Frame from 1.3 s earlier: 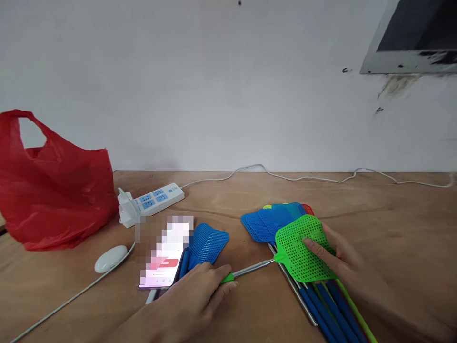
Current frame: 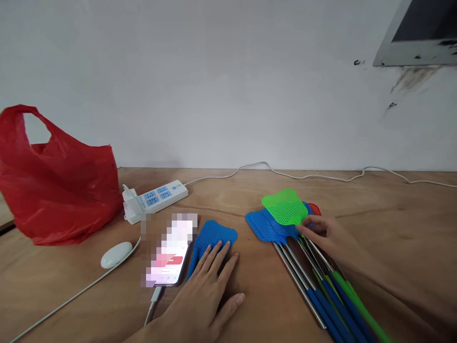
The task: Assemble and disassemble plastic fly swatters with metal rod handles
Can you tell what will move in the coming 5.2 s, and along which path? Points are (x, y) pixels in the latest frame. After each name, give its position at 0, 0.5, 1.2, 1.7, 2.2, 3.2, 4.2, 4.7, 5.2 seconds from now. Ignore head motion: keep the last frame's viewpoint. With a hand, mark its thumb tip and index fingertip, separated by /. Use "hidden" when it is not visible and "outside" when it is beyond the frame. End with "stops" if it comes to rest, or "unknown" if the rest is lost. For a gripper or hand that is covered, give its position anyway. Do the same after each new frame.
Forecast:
blue fly swatter head: (216, 240) (234, 241) (242, 241) stops
telescopic metal rod: (298, 286) (298, 286) (298, 286) (298, 286) (300, 298) (298, 257) (278, 249) (274, 265) (298, 251)
blue handle grip: (191, 267) (201, 270) (216, 276) (226, 270) (225, 270) (229, 276) (235, 269) (235, 277) (268, 295)
left hand: (242, 298)/(242, 255) (229, 270)/(234, 247) (218, 277)/(229, 271) (229, 269)/(235, 267) (230, 271)/(236, 269) (238, 277)/(238, 270) (246, 272)/(244, 263) (247, 278)/(245, 271) (245, 278)/(253, 279)
right hand: (292, 227)/(302, 236) (294, 231)/(299, 235) (282, 259)/(274, 257) (284, 264)/(283, 262) (288, 271)/(280, 261) (296, 223)/(290, 227) (296, 231)/(290, 233) (284, 258)/(283, 258) (302, 227)/(297, 232)

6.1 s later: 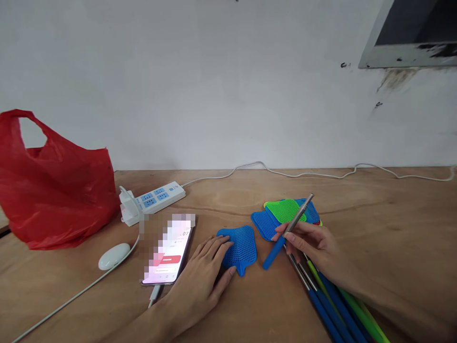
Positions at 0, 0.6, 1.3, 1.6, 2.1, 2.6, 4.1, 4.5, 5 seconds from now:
blue fly swatter head: (239, 249) (239, 256) (232, 257) (231, 251) (225, 240) (225, 240) (228, 242) (233, 247) (237, 231)
telescopic metal rod: (298, 216) (272, 227) (291, 222) (283, 223) (276, 254) (274, 260) (275, 262) (280, 265) (286, 257)
blue handle grip: (273, 252) (291, 279) (295, 279) (313, 260) (355, 298) (356, 300) (357, 307) (360, 304) (357, 296)
left hand: (233, 269)/(237, 246) (235, 272)/(233, 236) (234, 263)/(228, 238) (230, 251)/(227, 242) (216, 240)/(216, 236) (219, 241)/(217, 238) (224, 245)/(221, 242) (230, 251)/(229, 237) (214, 227)/(223, 228)
right hand: (284, 233)/(277, 234) (279, 254)/(277, 247) (282, 240)/(281, 244) (290, 230)/(273, 234) (281, 265)/(271, 264) (283, 275)/(272, 271) (280, 279)/(267, 274) (280, 277)/(267, 279) (278, 248)/(278, 264)

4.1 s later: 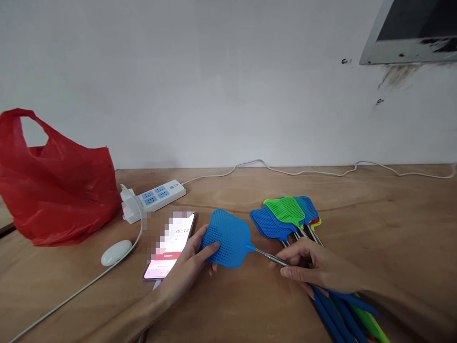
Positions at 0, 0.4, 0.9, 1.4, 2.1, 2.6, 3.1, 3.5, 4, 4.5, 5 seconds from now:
blue fly swatter head: (227, 238) (232, 243) (236, 228) (285, 191) (311, 196) (310, 209) (312, 224) (281, 215) (291, 243) (298, 237) (306, 235)
telescopic metal rod: (274, 258) (278, 261) (284, 253) (289, 240) (274, 235) (267, 245) (261, 255) (247, 246) (252, 262) (256, 261) (257, 263)
blue handle grip: (353, 301) (356, 298) (354, 290) (292, 300) (246, 271) (237, 273) (227, 278) (220, 269) (223, 276) (239, 270) (221, 282)
left hand: (224, 241)/(221, 239) (229, 247)/(229, 234) (213, 224)/(223, 225) (223, 235)/(231, 247) (240, 264)/(239, 273) (247, 279)/(242, 283) (244, 274)/(242, 281) (235, 264)/(232, 273) (233, 277)/(236, 278) (245, 272)/(238, 280) (235, 279)/(226, 292)
right hand: (279, 274)/(266, 270) (278, 272)/(266, 275) (277, 244)/(277, 260) (287, 224)/(281, 231) (284, 226)/(274, 226) (280, 237)/(273, 235) (277, 243)/(273, 249) (306, 213)/(309, 189) (268, 254)/(267, 255) (267, 255)/(269, 257) (276, 250)/(278, 255)

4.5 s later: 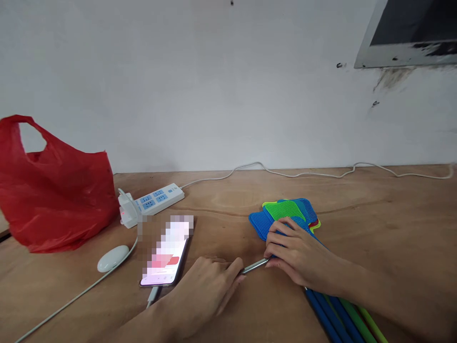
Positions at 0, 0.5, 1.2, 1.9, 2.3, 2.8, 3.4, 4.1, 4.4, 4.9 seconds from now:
blue fly swatter head: (297, 240) (304, 238) (305, 244) (308, 246) (314, 252) (299, 272) (299, 251) (265, 222) (265, 222) (250, 214)
telescopic metal rod: (255, 266) (256, 267) (262, 272) (247, 266) (240, 262) (235, 283) (242, 262) (255, 262) (255, 262) (267, 242)
blue handle grip: (238, 274) (219, 287) (227, 286) (195, 285) (190, 272) (201, 271) (213, 270) (244, 308) (244, 308) (296, 295)
left hand: (243, 277)/(236, 286) (233, 285)/(224, 298) (250, 281)/(234, 299) (215, 282)/(198, 302) (202, 277)/(196, 284) (232, 289)/(226, 301) (217, 272)/(207, 289) (239, 281)/(237, 284) (218, 277)/(229, 283) (221, 271)/(225, 279)
right hand: (266, 259)/(268, 261) (275, 254)/(277, 259) (274, 260)/(274, 268) (291, 244)/(285, 230) (302, 229)/(297, 238) (286, 243)/(285, 248) (288, 227)/(289, 237) (305, 208)/(297, 208) (285, 245)/(273, 246) (270, 258)/(267, 263)

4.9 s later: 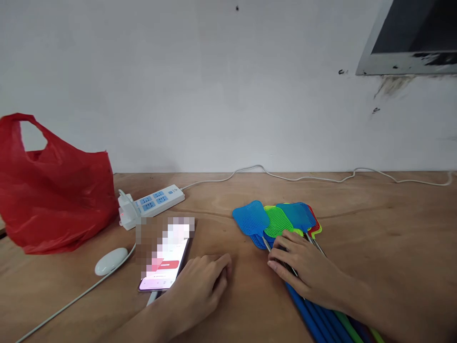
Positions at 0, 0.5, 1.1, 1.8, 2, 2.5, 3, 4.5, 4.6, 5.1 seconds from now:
green fly swatter: (278, 224) (285, 222) (265, 223) (285, 220) (285, 217) (283, 218) (266, 216) stops
blue fly swatter head: (251, 218) (262, 216) (270, 210) (268, 219) (268, 218) (265, 218) (246, 220) stops
telescopic metal rod: (268, 247) (278, 249) (285, 244) (287, 250) (288, 248) (285, 246) (270, 251) stops
blue handle grip: (298, 303) (305, 313) (304, 306) (312, 299) (312, 295) (311, 295) (297, 299) stops
bunch of colorful fly swatters: (298, 253) (296, 250) (297, 248) (293, 243) (294, 242) (294, 244) (296, 251) (285, 246) (285, 251) (285, 251)
right hand: (272, 263)/(268, 269) (278, 256)/(276, 252) (285, 246)/(278, 240) (286, 260)/(282, 255) (286, 259)/(281, 255) (288, 256)/(278, 251) (303, 239)/(305, 237) (298, 241)/(285, 231) (292, 235)/(284, 229) (297, 228)/(296, 218)

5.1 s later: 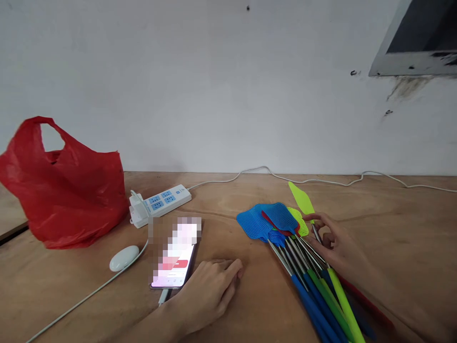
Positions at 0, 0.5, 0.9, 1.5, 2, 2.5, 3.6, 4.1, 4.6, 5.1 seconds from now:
yellow-green fly swatter: (314, 227) (289, 231) (283, 239) (278, 251) (279, 257) (286, 243) (288, 257) (293, 256) (301, 256) (306, 261)
left hand: (231, 281)/(238, 286) (231, 281)/(238, 284) (247, 278)/(248, 289) (248, 281)/(238, 300) (240, 271)/(233, 273) (235, 270)/(225, 284) (257, 277)/(246, 293) (258, 281)/(247, 296) (245, 282)/(235, 301) (251, 288)/(242, 302)
right hand: (305, 233)/(303, 222) (286, 231)/(288, 234) (289, 235)/(279, 240) (306, 225)/(309, 212) (277, 261)/(267, 257) (274, 247)/(280, 254) (275, 266)/(276, 277) (269, 268)/(275, 281) (280, 259)/(288, 271) (266, 276)/(274, 282)

